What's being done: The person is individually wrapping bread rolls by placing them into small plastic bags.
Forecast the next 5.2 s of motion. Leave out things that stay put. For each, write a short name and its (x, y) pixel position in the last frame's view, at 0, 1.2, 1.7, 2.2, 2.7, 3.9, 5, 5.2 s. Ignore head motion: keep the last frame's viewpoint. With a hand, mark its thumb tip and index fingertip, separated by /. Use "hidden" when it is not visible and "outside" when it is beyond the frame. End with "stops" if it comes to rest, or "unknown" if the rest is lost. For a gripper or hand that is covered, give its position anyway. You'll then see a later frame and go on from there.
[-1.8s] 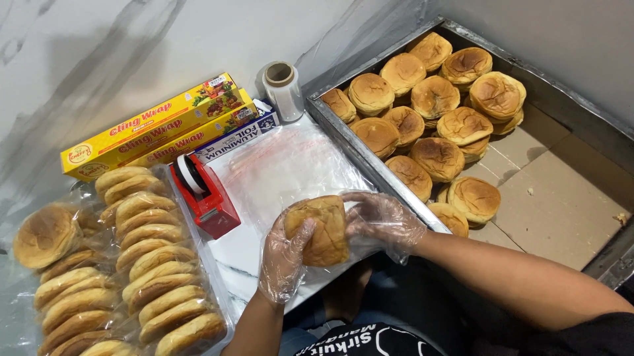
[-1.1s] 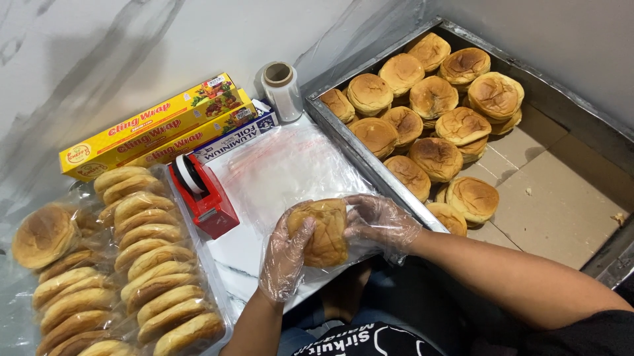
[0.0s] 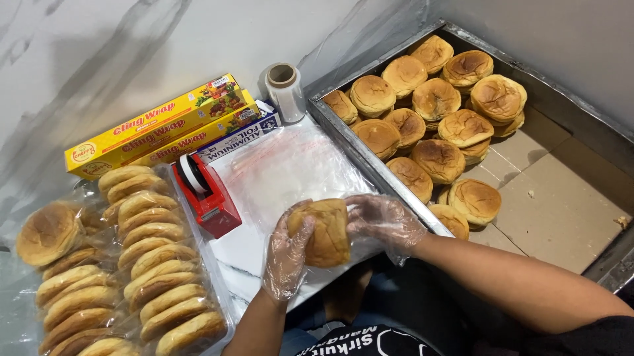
squarish bread roll in clear plastic bag: (321, 232) (323, 235) (304, 220) (305, 220) (303, 222) (345, 228) (272, 209) (279, 208)
left hand: (323, 214)/(314, 198) (321, 214)/(319, 201) (281, 203)/(281, 191) (282, 203)/(281, 188) (275, 210)/(276, 197) (321, 214)/(315, 197) (223, 236)/(225, 214) (234, 228)/(241, 206)
right hand: (350, 229)/(341, 203) (354, 236)/(349, 206) (402, 174)/(366, 174) (353, 215)/(347, 208) (364, 210)/(360, 205) (352, 214)/(347, 193) (353, 240)/(362, 239) (352, 242)/(359, 242)

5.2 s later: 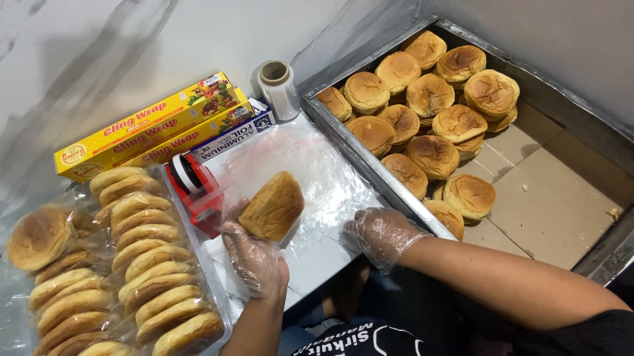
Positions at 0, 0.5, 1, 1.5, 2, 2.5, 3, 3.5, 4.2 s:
squarish bread roll in clear plastic bag: (272, 207) (326, 228) (327, 231) (313, 221) (314, 271) (317, 265) stops
left hand: (226, 227)/(234, 205) (282, 208)/(296, 198) (281, 208)/(295, 201) (278, 221)/(278, 219) (283, 309)/(287, 302) (297, 304)/(297, 299) (290, 287)/(290, 299) (299, 288)/(293, 291) (295, 282)/(289, 297)
right hand: (347, 238)/(354, 238) (350, 198)/(346, 182) (355, 200)/(359, 165) (349, 208)/(345, 207) (355, 274)/(354, 270) (351, 267)/(353, 269) (341, 242)/(351, 255) (345, 241)/(357, 246) (332, 294)/(309, 260)

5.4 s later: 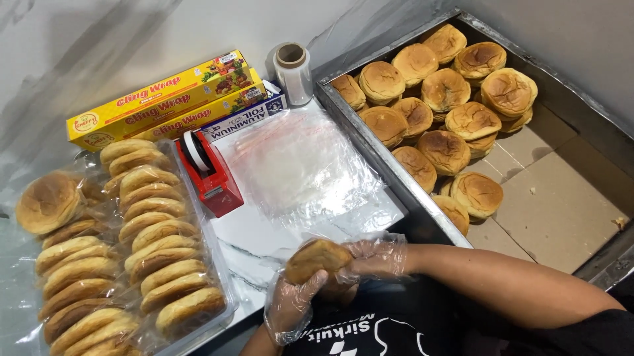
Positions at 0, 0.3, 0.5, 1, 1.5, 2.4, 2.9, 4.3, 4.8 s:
squarish bread roll in clear plastic bag: (318, 261) (320, 269) (316, 268) (307, 263) (328, 277) (303, 251) (329, 256) outside (111, 169)
left hand: (329, 269)/(344, 263) (330, 276)/(329, 257) (325, 272)/(335, 257) (314, 265)/(318, 244) (335, 272)/(332, 258) (307, 255)/(302, 235) (332, 263)/(325, 232) outside (99, 176)/(100, 179)
right hand: (346, 269)/(342, 278) (345, 280)/(344, 287) (341, 275)/(332, 277) (336, 261)/(323, 237) (337, 259)/(328, 244) (341, 231)/(328, 224) (352, 212)/(351, 211) (346, 224)/(337, 214) (342, 222)/(335, 213)

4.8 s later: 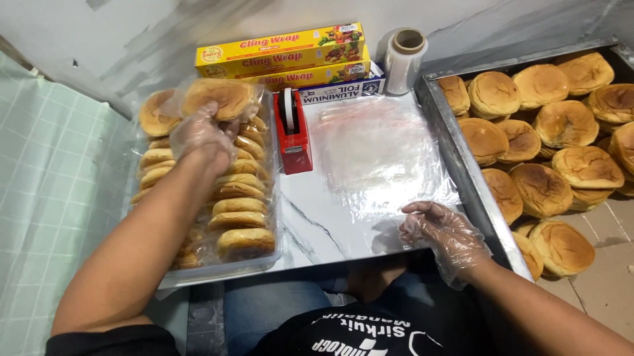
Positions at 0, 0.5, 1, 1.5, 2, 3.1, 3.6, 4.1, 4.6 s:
squarish bread roll in clear plastic bag: (218, 100) (229, 92) stops
clear plastic bag: hidden hidden hidden hidden hidden (379, 163) (386, 168) (403, 189) (433, 190)
left hand: (212, 102)/(210, 105) (236, 98)/(236, 107) (181, 86)/(157, 71) (184, 90)/(149, 85) (203, 98)/(147, 64) (373, 161)/(363, 144) (359, 168)/(369, 144) (404, 173)/(400, 168) (401, 169)/(393, 129)
right hand: (407, 217)/(401, 207) (408, 218)/(406, 209) (406, 218)/(403, 210) (412, 218)/(406, 213) (410, 221)/(404, 216) (394, 255)/(389, 253) (402, 240)/(395, 237) (502, 160)/(449, 164) (477, 188)/(471, 164)

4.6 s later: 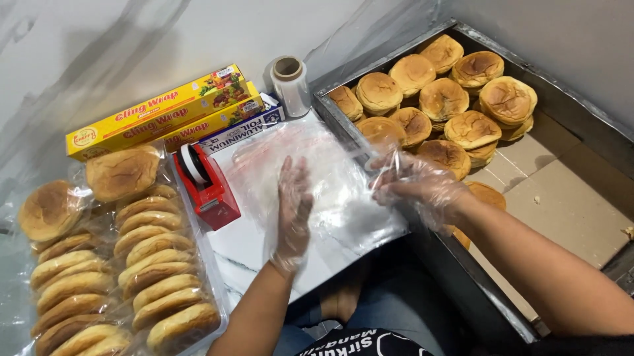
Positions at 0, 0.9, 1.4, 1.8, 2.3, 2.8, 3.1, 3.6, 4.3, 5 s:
clear plastic bag: (347, 203) (356, 235) (367, 241) (361, 238) (359, 267) (333, 290) (338, 244) (346, 216) (343, 217) (340, 205)
left hand: (307, 197)/(292, 158) (324, 191)/(316, 195) (333, 195)/(328, 203) (325, 193)/(322, 203) (323, 201)/(322, 212) (339, 220)/(342, 228) (315, 187)/(348, 192) (283, 190)/(333, 164) (307, 195)/(370, 202) (360, 225)/(355, 192)
right hand: (382, 188)/(373, 166) (373, 205)/(369, 192) (376, 200)/(375, 189) (379, 191)/(378, 194) (385, 210)/(380, 220) (354, 304)/(330, 289) (314, 234)/(293, 248) (346, 243)/(330, 205) (339, 246)/(318, 213) (348, 226)/(340, 187)

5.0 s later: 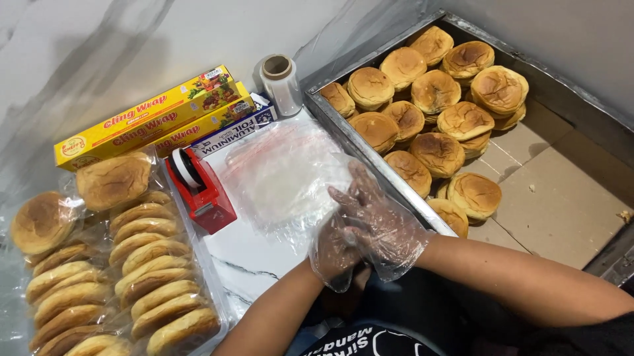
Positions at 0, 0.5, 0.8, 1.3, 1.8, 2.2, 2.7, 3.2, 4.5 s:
clear plastic bag: (335, 203) (363, 193) (353, 193) (321, 201) (306, 192) (305, 196) (307, 193) (313, 195) (317, 189)
round golden bread roll: (474, 195) (474, 195) (474, 195) (474, 195) (474, 195) (476, 193) (462, 171) (355, 239) (333, 199)
left hand: (356, 222)/(350, 190) (356, 214)/(343, 190) (361, 223)/(338, 181) (320, 192)/(294, 167) (291, 190)/(285, 175) (296, 191)/(285, 175) (306, 191)/(286, 173) (312, 186)/(281, 168) (346, 175)/(308, 148)
right hand: (344, 224)/(334, 185) (357, 201)/(353, 161) (352, 213)/(347, 174) (347, 263)/(320, 239) (477, 185)/(484, 166) (474, 192)/(478, 175) (470, 185)/(466, 167) (360, 225)/(348, 226) (352, 205)/(340, 187)

